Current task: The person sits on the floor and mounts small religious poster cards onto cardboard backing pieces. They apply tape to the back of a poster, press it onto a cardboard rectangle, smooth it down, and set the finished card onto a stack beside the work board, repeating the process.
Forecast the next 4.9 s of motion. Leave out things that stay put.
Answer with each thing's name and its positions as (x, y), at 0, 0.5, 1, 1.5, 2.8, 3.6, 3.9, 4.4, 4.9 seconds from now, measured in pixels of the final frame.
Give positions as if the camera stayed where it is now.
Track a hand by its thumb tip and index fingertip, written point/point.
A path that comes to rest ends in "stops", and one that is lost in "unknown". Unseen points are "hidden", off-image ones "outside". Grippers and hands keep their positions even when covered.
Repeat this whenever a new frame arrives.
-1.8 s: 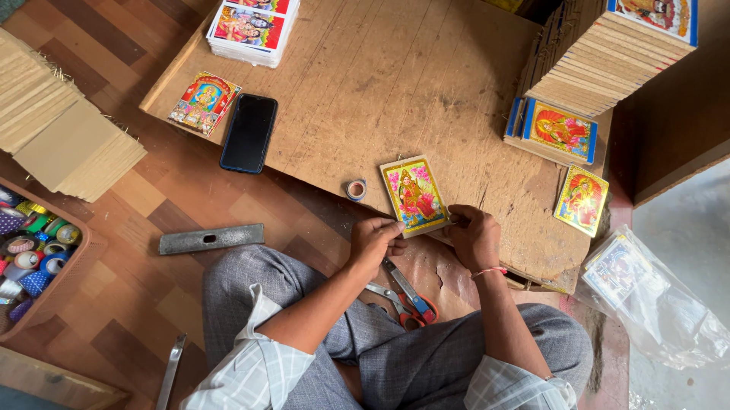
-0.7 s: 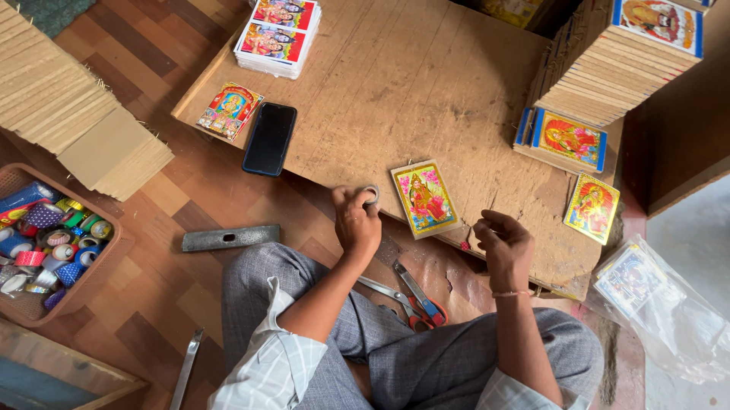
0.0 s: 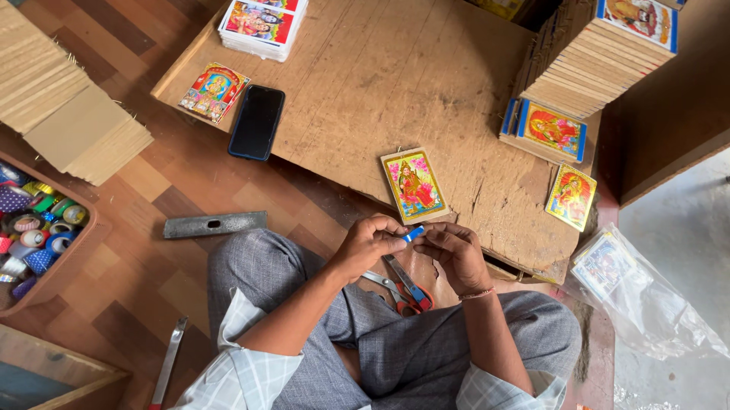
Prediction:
pink and yellow goddess poster on cardboard: (414, 184) (414, 184) (414, 184) (410, 177) (410, 179) (411, 180) (411, 178) (400, 180) (389, 169)
left hand: (408, 241)/(412, 231) (415, 236)/(407, 240) (410, 209)/(383, 223) (407, 206)/(399, 209) (404, 207)/(400, 211) (407, 208)/(404, 215) (408, 206)/(407, 212) (395, 205)/(398, 212) (391, 190)/(385, 168)
right hand: (438, 234)/(426, 229) (422, 233)/(420, 234) (445, 202)/(447, 204) (447, 204)/(447, 204) (444, 204)/(446, 200) (418, 216)/(450, 205) (433, 200)/(447, 199) (437, 219)/(437, 220) (392, 256)/(395, 248)

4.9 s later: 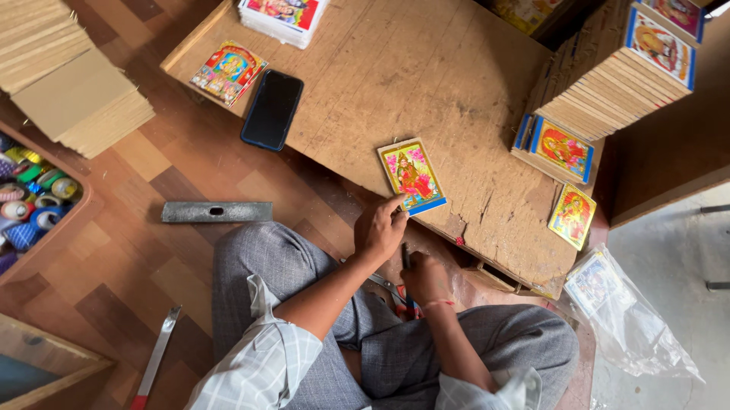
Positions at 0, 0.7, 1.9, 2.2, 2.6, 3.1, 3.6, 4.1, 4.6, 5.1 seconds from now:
pink and yellow goddess poster on cardboard: (412, 177) (409, 176) (408, 173) (407, 175) (409, 175) (412, 175) (413, 177) (426, 190) (421, 183) (421, 183)
small blue tape roll: hidden hidden hidden hidden hidden hidden hidden (390, 233) (412, 230) (413, 239)
utility knife with blue and red handle: (408, 279) (429, 266) (418, 237) (411, 257) (401, 281) (391, 310) stops
left hand: (415, 199)/(411, 176) (402, 203)/(409, 184) (398, 205)/(405, 184) (394, 204)/(406, 185) (400, 198)/(405, 191) (405, 187)/(406, 166) (395, 170)/(382, 188) (407, 201)/(402, 201) (415, 240)/(419, 200) (417, 248)/(427, 205)
right hand: (401, 262)/(405, 255) (427, 261)/(422, 246) (417, 250)/(416, 226) (415, 263)/(409, 240) (394, 302)/(395, 297) (415, 217)/(445, 202) (443, 191)/(445, 187) (439, 219)/(446, 200) (454, 232)/(446, 223) (430, 239)/(423, 236)

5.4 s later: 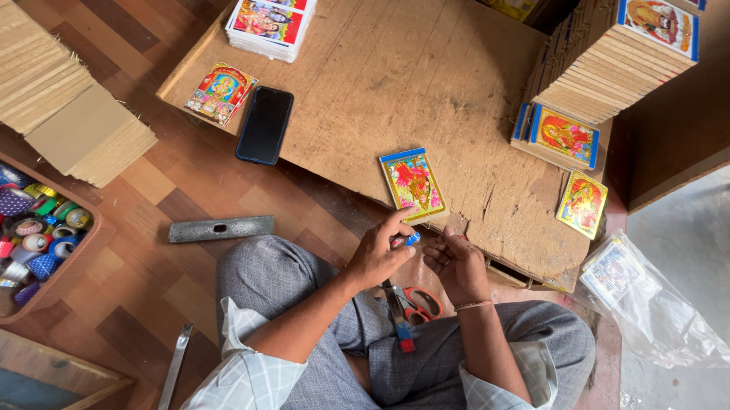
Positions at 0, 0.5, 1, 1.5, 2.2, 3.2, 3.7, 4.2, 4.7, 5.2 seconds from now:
left hand: (412, 248)/(415, 204) (413, 247)/(416, 203) (418, 249)/(422, 204) (421, 238)/(401, 245) (409, 210)/(394, 208) (409, 212)/(396, 210) (409, 212)/(398, 211) (407, 212)/(399, 212) (407, 215)/(402, 219) (409, 214)/(406, 217)
right hand: (450, 232)/(440, 239) (438, 241)/(431, 236) (433, 240)/(425, 239) (436, 226)/(435, 226) (448, 206)/(451, 209) (447, 206)/(450, 209) (447, 208)/(459, 202) (447, 206)/(448, 203) (439, 208)/(453, 203) (433, 204)/(450, 196)

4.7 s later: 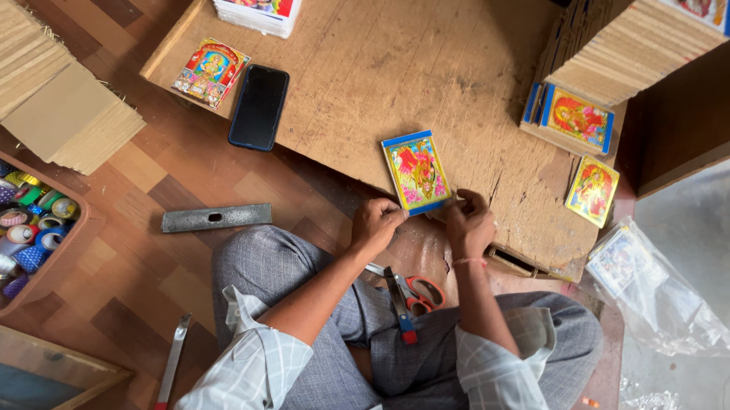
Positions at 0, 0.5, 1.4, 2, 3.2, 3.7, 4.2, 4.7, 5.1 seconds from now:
pink and yellow goddess poster on cardboard: (417, 173) (418, 170) (414, 174) (417, 171) (417, 170) (413, 168) (415, 168) (420, 182) (532, 144)
small blue tape roll: hidden hidden hidden hidden hidden hidden (383, 204) (395, 219) (399, 221)
utility knife with blue and red handle: (400, 306) (400, 306) (403, 278) (438, 259) (406, 286) (397, 299) stops
left hand: (411, 206)/(406, 211) (414, 205)/(411, 208) (413, 202)/(397, 164) (404, 205)/(409, 182) (397, 200)/(406, 185) (397, 198)/(405, 185) (394, 181)/(391, 174) (410, 192)/(408, 199) (413, 195)/(418, 206)
right hand: (444, 198)/(460, 193) (439, 194)/(456, 186) (396, 290)/(404, 269) (432, 265)/(433, 254) (411, 290)/(408, 283) (400, 204)/(426, 176) (410, 206)/(433, 175) (456, 209)/(438, 206) (563, 149)/(551, 153)

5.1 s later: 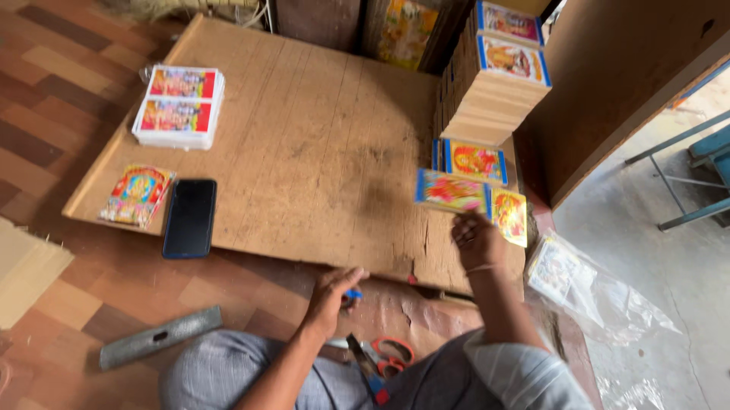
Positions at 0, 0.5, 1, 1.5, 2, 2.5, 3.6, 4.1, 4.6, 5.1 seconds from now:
pink and yellow goddess poster on cardboard: (453, 192) (482, 157) stops
small blue tape roll: (351, 297) (354, 291) (343, 304) (309, 339) hidden hidden (15, 346) (128, 323) (206, 308) (263, 296)
plain cardboard backing rectangle: (21, 264) (21, 264) (21, 264) (21, 264) (21, 264) (21, 264) (21, 264) outside (8, 247) (275, 222)
left hand: (357, 269)/(366, 277) (362, 266)/(370, 275) (357, 277)/(364, 281) (300, 314)/(306, 319) outside outside outside outside outside (268, 262)/(264, 264)
right hand: (475, 196)/(466, 202) (453, 165)/(452, 166) (633, 399)/(684, 386) (572, 390)/(588, 373) (529, 350)/(537, 339) (513, 314)/(518, 305) unknown

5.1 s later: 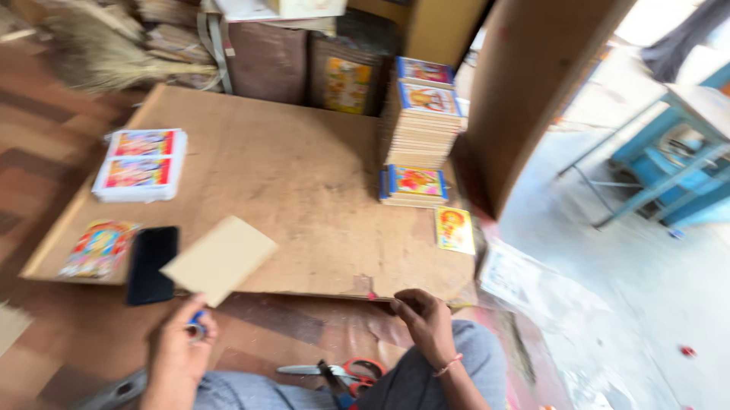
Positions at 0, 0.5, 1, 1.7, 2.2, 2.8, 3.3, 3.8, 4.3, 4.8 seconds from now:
small blue tape roll: (197, 326) (285, 327) (299, 323) (279, 310) (281, 317) (291, 316) (286, 300) (281, 285) (286, 283) (288, 285)
plain cardboard backing rectangle: (219, 261) (316, 283) (320, 275) (320, 275) (320, 275) (320, 275) (308, 267) (311, 265) stops
yellow and red goddess poster card: (454, 229) (454, 229) (454, 229) (462, 223) (492, 235) (363, 260) (337, 267) (325, 267) stops
left hand: (200, 292)/(197, 295) (299, 295)/(299, 303) (304, 291)/(313, 300) (280, 279)/(283, 289) (286, 288)/(286, 297) (296, 291)/(297, 299) (298, 284)/(298, 281) (294, 269)/(284, 261) (300, 267)/(289, 256) (302, 271)/(291, 262)
right hand: (399, 302)/(400, 297) (588, 299)/(617, 309) (469, 237)/(481, 232) (467, 218)/(469, 221) (508, 233)/(505, 239) (379, 251)/(376, 250) (347, 252)/(347, 252) (339, 259)/(341, 257) stops

